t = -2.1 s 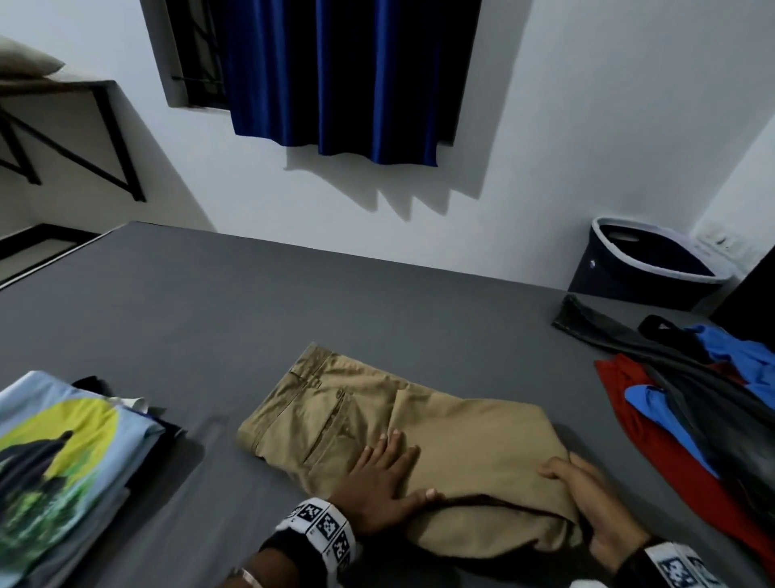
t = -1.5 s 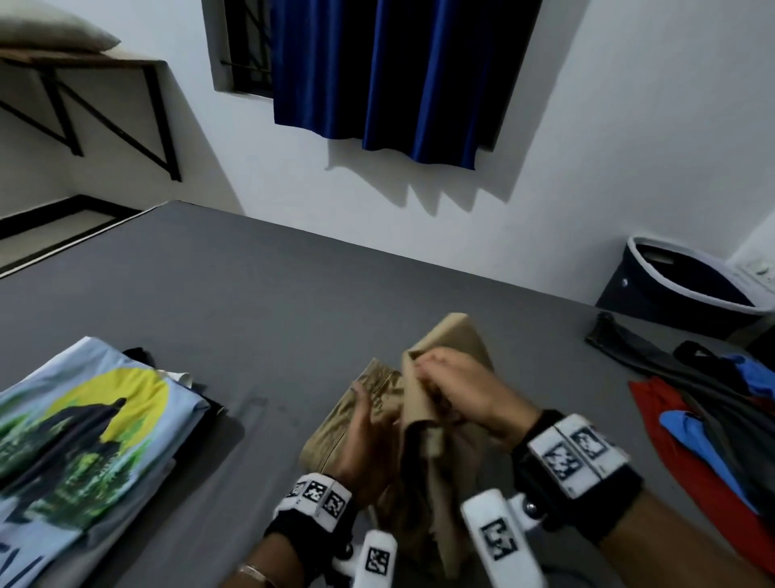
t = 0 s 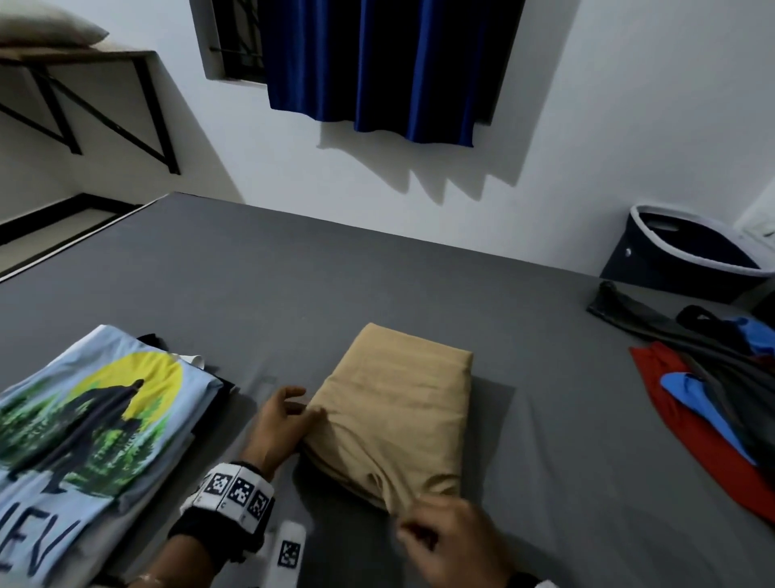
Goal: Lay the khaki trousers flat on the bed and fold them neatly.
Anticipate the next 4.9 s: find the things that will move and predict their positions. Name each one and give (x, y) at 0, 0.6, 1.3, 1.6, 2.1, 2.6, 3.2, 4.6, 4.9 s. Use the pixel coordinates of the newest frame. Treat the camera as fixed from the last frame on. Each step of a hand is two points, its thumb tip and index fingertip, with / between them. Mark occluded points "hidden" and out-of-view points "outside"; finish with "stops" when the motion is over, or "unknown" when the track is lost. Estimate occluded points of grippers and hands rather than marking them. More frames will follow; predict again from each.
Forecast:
khaki trousers: (394, 412) (396, 422) (407, 423) (407, 426) (400, 409) (396, 418) (391, 424) (355, 417) (253, 408)
left hand: (318, 405)/(307, 390) (411, 435)/(398, 393) (414, 390)/(407, 352) (417, 394)/(407, 356) (413, 453)/(406, 401) (395, 474)/(361, 440) (362, 446)/(336, 443) (326, 422)/(328, 413) (214, 424)/(223, 405)
right hand: (404, 527)/(404, 519) (405, 406)/(404, 372) (398, 433)/(412, 385) (397, 435)/(413, 387) (392, 498)/(406, 433) (406, 505)/(411, 442) (422, 376)/(428, 346) (408, 348)/(421, 359) (325, 327)/(332, 339)

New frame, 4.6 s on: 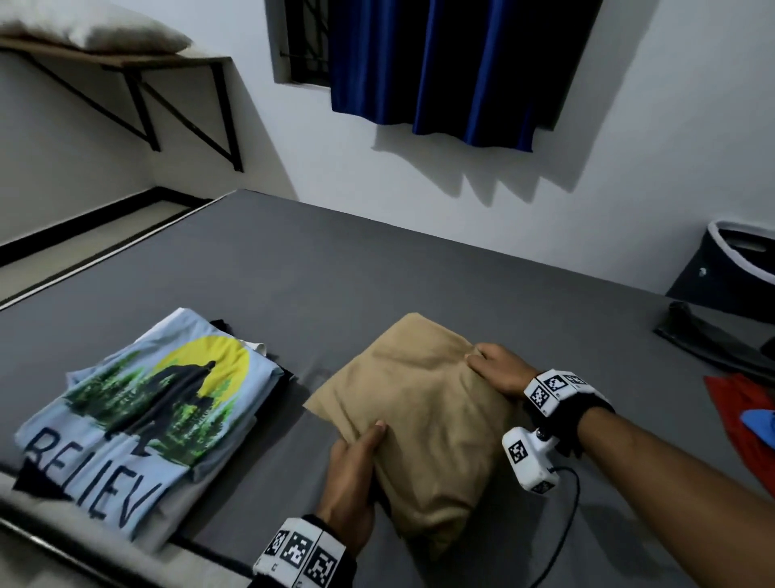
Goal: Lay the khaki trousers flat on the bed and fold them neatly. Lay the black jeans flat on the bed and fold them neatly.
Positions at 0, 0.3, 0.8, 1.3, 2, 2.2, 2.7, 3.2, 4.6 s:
khaki trousers: (414, 418) (204, 412) outside outside outside outside (265, 552) stops
black ripped jeans: (721, 346) (721, 346) (721, 346) (721, 346) (721, 346) (721, 346) (721, 346) (721, 346) outside
left hand: (385, 420)/(385, 412) (283, 410)/(290, 393) (113, 404)/(125, 390) (94, 437)/(88, 430) (194, 410)/(164, 372) (193, 413)/(165, 376) (261, 413)/(250, 397) (654, 530)/(658, 527) outside
right hand: (464, 355)/(478, 367) (385, 326)/(390, 339) (252, 311)/(250, 318) (228, 334)/(237, 336) (176, 388)/(176, 350) (177, 392)/(180, 355) (327, 437)/(322, 400) outside/(769, 547) outside

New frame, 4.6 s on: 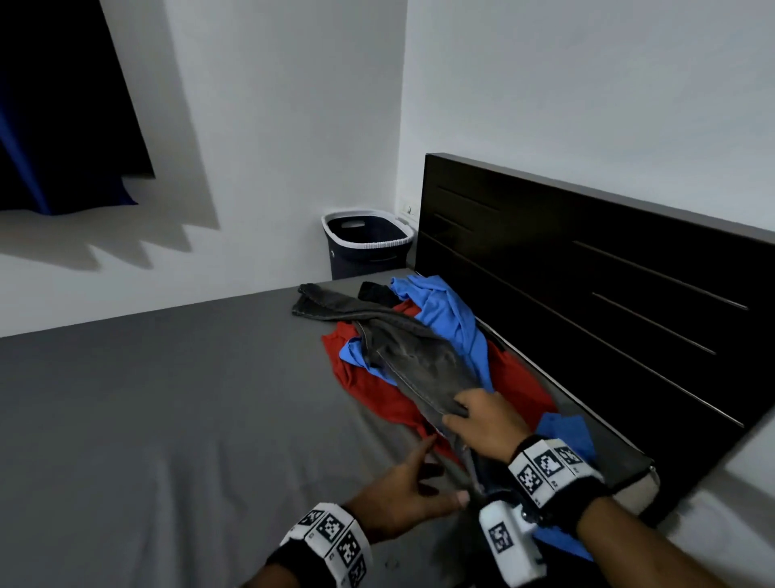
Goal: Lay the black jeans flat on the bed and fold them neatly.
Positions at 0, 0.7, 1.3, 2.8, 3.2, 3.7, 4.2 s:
black ripped jeans: (424, 370) (386, 389) (315, 429) (114, 569) (46, 62) (61, 335) (21, 548)
left hand: (472, 497)/(441, 429) (369, 422)/(383, 436) (281, 495)/(256, 452) outside unknown
right hand: (442, 415)/(463, 425) (432, 479)/(440, 422) (309, 444)/(300, 426) (310, 574)/(291, 577) outside (189, 105)/(201, 144) outside

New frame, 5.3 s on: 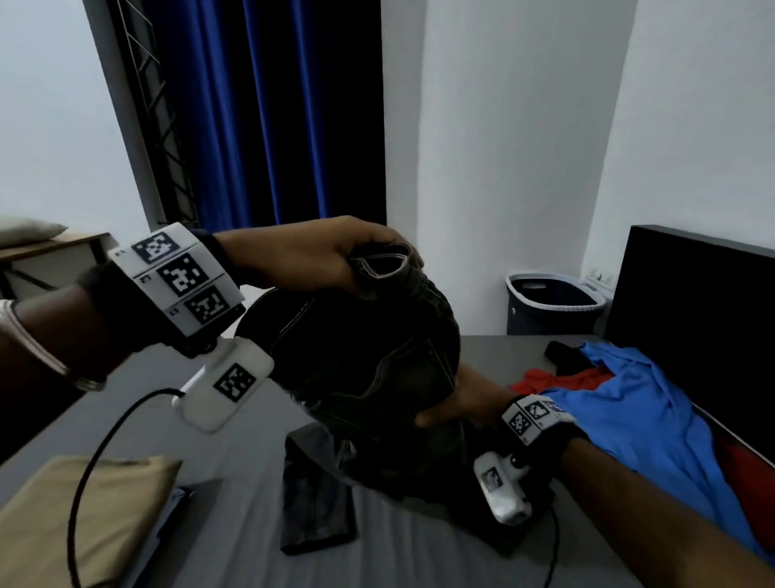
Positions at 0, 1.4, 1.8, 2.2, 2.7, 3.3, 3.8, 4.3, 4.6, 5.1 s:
black ripped jeans: (381, 388) (450, 453) (474, 494) (458, 509) (453, 498) (456, 509) (447, 498) (434, 506) (432, 506) (431, 512)
left hand: (381, 292)/(422, 265) (286, 415)/(311, 400) (278, 491)/(299, 463) (295, 562)/(296, 500) (292, 410)/(298, 415) (304, 509)/(283, 487) (281, 518)/(270, 528) (253, 543)/(232, 564) (251, 549)/(231, 562) (240, 554)/(228, 572)
right hand: (420, 428)/(410, 372) (537, 483)/(514, 452) (488, 586)/(469, 532) outside/(359, 546) outside/(358, 549) outside/(371, 564) (535, 513)/(564, 534) (624, 559)/(641, 534) (676, 543)/(685, 546) unknown

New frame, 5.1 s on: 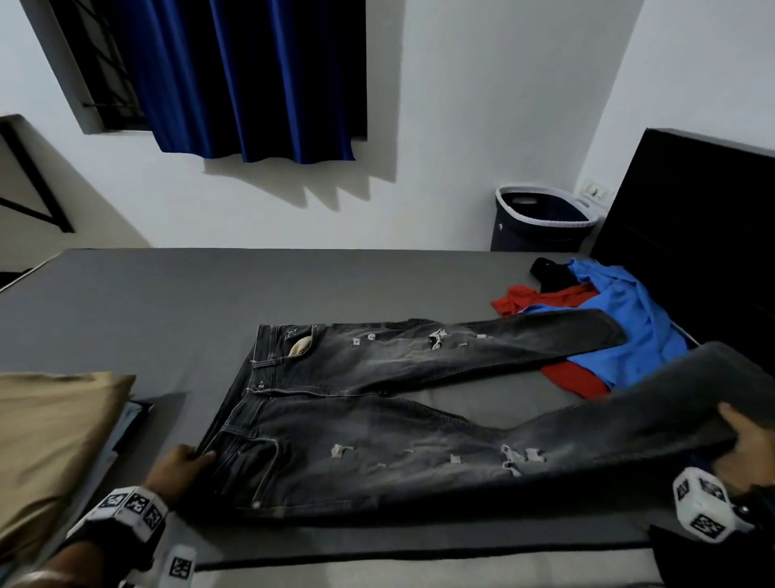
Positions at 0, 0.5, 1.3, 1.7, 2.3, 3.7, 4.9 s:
left hand: (210, 463)/(197, 481) (235, 441)/(212, 427) (342, 409)/(330, 397) (347, 358)/(371, 348) (369, 388)/(354, 344) (302, 482)/(289, 453) (317, 479)/(300, 475)

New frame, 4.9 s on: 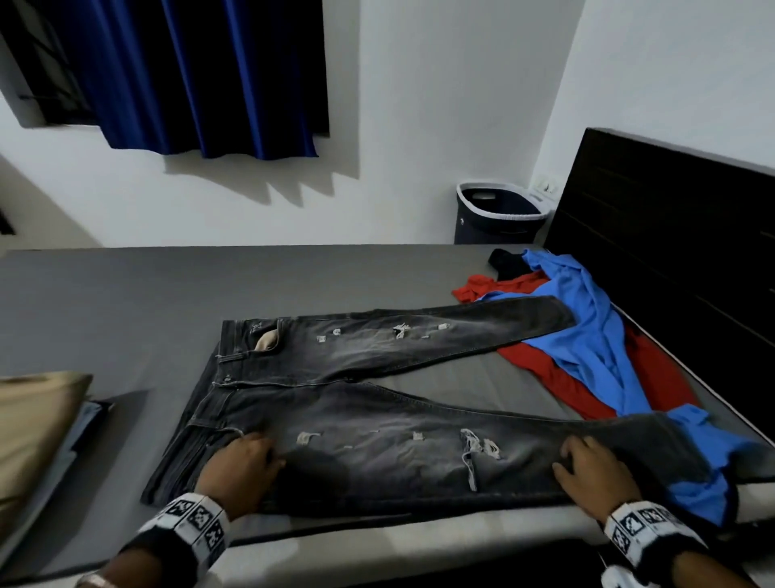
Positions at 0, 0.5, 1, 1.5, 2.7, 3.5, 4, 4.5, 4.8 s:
black ripped jeans: (381, 406) (382, 412) (378, 410) (365, 407) (382, 353) (375, 378) (373, 378) (376, 372) (384, 349)
left hand: (283, 461)/(267, 460) (200, 471)/(160, 477) (168, 459)/(168, 465) (143, 432)/(142, 433) (210, 332)/(198, 339) unknown
right hand: (551, 467)/(564, 464) (597, 477)/(611, 483) (650, 453)/(647, 441) (660, 423)/(652, 417) (567, 292)/(581, 294) (558, 301)/(562, 307) (549, 310)/(559, 315) unknown

